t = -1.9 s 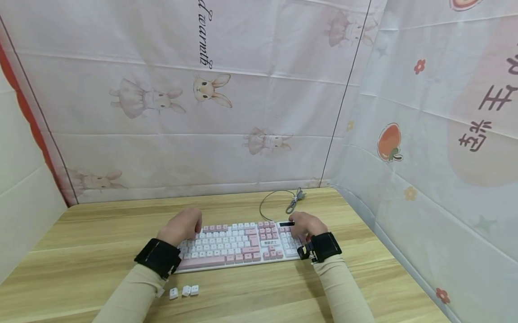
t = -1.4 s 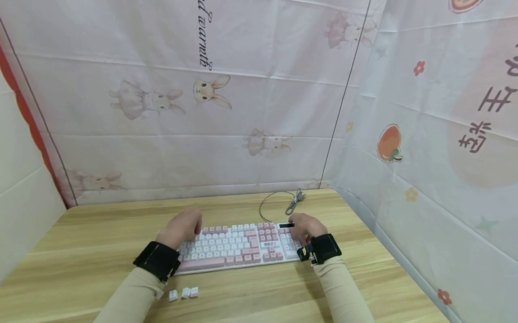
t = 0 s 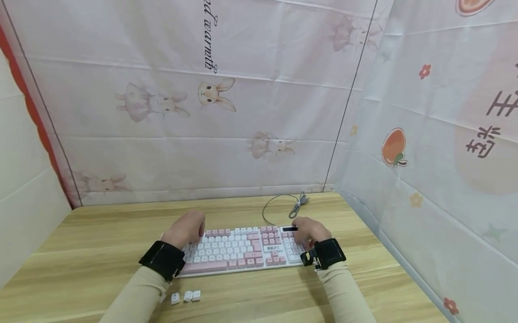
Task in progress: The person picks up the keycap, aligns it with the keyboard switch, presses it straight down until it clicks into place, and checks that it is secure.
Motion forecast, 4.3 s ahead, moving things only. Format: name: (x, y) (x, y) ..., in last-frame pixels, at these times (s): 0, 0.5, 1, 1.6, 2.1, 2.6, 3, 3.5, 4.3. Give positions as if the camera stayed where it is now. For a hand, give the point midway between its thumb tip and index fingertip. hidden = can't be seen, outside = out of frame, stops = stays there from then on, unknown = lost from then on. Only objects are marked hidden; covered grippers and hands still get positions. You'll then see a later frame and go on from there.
left hand: (195, 238) (194, 238) (193, 238) (193, 239) (197, 238) (201, 245) (205, 253) (208, 266) (199, 292)

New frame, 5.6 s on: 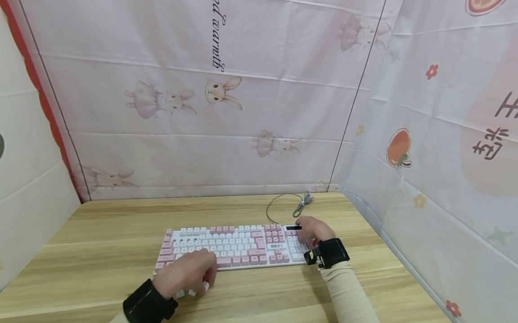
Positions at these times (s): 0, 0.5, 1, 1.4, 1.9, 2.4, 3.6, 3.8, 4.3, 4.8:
white keycap: (205, 286) (204, 281) (199, 269) (196, 259) (195, 249) (196, 242) (197, 236) stops
left hand: (202, 288) (202, 285) (195, 272) (193, 259) (194, 250) (195, 242) (195, 235) stops

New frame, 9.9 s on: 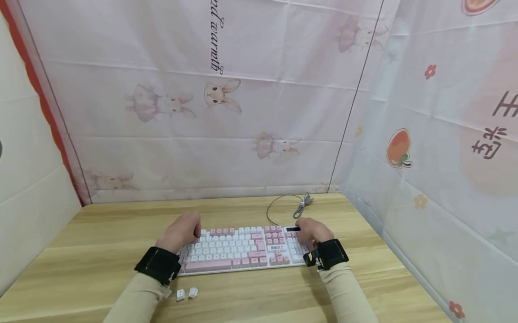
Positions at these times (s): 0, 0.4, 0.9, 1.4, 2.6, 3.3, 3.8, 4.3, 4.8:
left hand: (194, 239) (195, 238) (198, 236) (205, 242) (202, 279) (194, 291) (191, 293) (194, 290) (195, 284)

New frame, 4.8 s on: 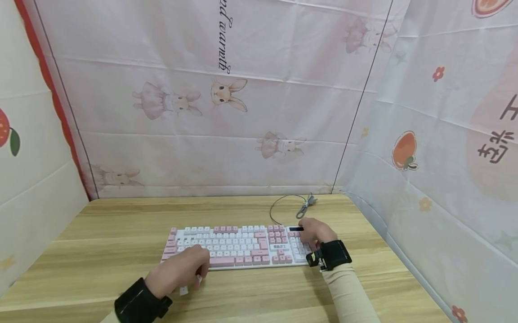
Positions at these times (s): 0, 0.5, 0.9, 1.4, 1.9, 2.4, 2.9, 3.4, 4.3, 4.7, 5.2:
white keycap: (199, 279) (199, 276) (200, 272) (201, 267) (201, 263) (195, 255) (192, 250) (192, 246) (194, 241) (194, 238) (195, 235)
left hand: (198, 280) (197, 276) (197, 273) (202, 269) (203, 265) (196, 257) (192, 253) (191, 247) (193, 242) (193, 238) (194, 235)

